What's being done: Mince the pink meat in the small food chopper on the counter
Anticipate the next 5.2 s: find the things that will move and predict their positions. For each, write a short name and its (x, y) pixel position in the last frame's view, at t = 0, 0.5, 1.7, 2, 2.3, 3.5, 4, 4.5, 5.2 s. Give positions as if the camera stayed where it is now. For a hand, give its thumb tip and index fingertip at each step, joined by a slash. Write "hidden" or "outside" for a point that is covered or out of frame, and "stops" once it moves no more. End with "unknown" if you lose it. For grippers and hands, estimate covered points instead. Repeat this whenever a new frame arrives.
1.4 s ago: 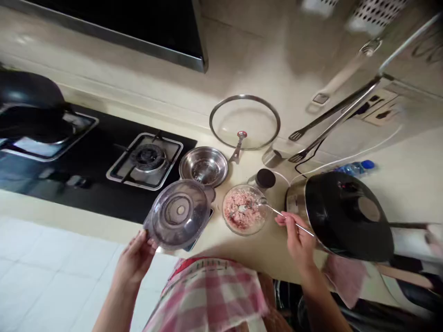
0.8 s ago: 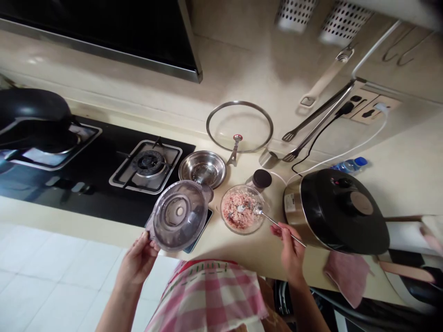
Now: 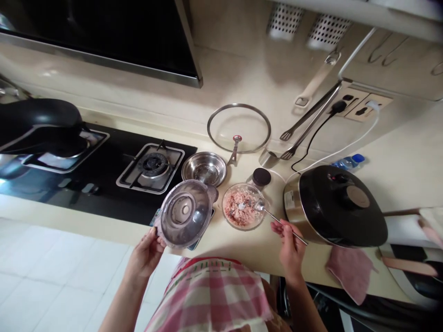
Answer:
translucent purple chopper lid: (186, 213) (187, 210) (243, 205) (244, 204) (247, 203) (210, 174) stops
long metal spoon: (280, 222) (278, 222) (292, 224) (295, 227) (301, 227) (276, 231) (275, 235) (277, 234) (275, 227)
left hand: (159, 227)/(154, 231) (161, 226)/(157, 229) (223, 197)/(217, 200) (223, 197)/(218, 201) (226, 197)/(219, 201) (243, 229)/(255, 214) (236, 224)/(248, 212) (233, 220)/(242, 215) (231, 223)/(241, 214)
right hand: (286, 227)/(281, 222) (288, 227)/(282, 223) (307, 234)/(302, 230) (310, 237)/(305, 232) (315, 239)/(310, 234) (284, 233)/(276, 230) (281, 236)/(273, 233) (282, 237)/(273, 234) (279, 232)/(272, 227)

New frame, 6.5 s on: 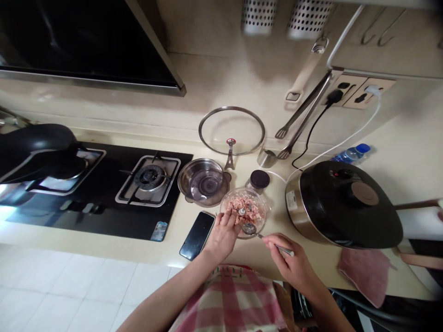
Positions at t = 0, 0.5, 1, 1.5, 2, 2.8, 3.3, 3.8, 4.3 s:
long metal spoon: (267, 240) (268, 241) (277, 229) (279, 229) (279, 234) stops
right hand: (271, 245)/(261, 242) (273, 243)/(265, 241) (286, 230)/(281, 228) (288, 229)/(284, 228) (287, 234)/(282, 233) (289, 227)/(283, 231) (287, 228)/(283, 234) (290, 233)/(283, 235) (288, 237)/(282, 232)

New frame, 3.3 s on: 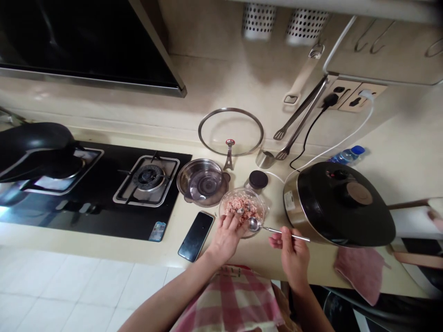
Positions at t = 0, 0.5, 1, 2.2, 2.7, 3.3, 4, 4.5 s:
translucent purple chopper lid: (204, 184) (204, 184) (204, 184) (165, 211) (246, 215) stops
long metal spoon: (278, 231) (283, 233) (281, 231) (206, 178) (211, 182) stops
left hand: (234, 231)/(246, 221) (234, 230)/(242, 222) (241, 227)/(242, 220) (140, 232)/(125, 222) (217, 215)/(203, 199) (218, 212)/(212, 197) (218, 208)/(215, 196) (221, 208)/(217, 198)
right hand: (285, 227)/(281, 234) (288, 232)/(281, 234) (286, 236)/(280, 231) (216, 167)/(214, 169) (262, 193)/(262, 192) (258, 192)/(256, 193) (261, 195)/(258, 195) (261, 198)/(258, 198)

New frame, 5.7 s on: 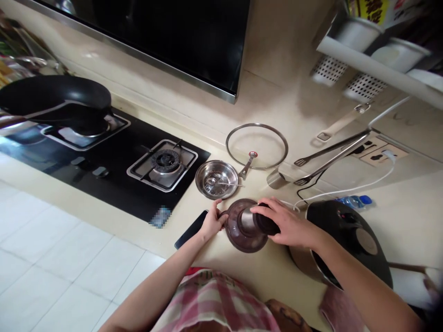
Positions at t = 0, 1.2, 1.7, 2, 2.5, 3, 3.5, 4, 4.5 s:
left hand: (229, 214)/(223, 201) (229, 214)/(223, 202) (263, 251)/(255, 193) (265, 239)/(253, 190) stops
right hand: (273, 231)/(250, 212) (255, 226)/(256, 198) (277, 236)/(270, 226) (268, 233)/(264, 225) (267, 230)/(262, 226) stops

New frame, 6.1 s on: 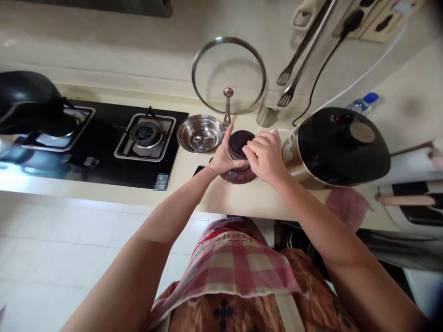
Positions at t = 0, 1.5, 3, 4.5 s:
steel chopper motor unit with dark top: (241, 148) (242, 149) (241, 146) (252, 132)
left hand: (249, 165)/(231, 123) (250, 169)/(238, 125) (250, 162)/(230, 125) (212, 151)/(210, 159)
right hand: (244, 148)/(245, 154) (245, 139)/(245, 149) (242, 152)/(243, 150) (248, 135)/(254, 121)

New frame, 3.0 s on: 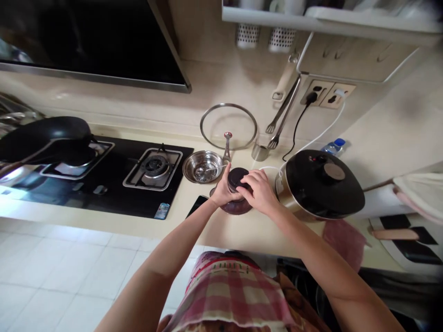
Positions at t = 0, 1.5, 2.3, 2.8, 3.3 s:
translucent purple chopper lid: (235, 201) (236, 191) (214, 178) (195, 193) (173, 211)
steel chopper motor unit with dark top: (237, 181) (248, 167) stops
left hand: (245, 195)/(229, 163) (214, 184)/(211, 191) (193, 190)/(195, 187) unknown
right hand: (238, 187)/(239, 185) (244, 169)/(250, 157) (259, 168)/(255, 168) (259, 179)/(256, 180) (218, 179)/(219, 179)

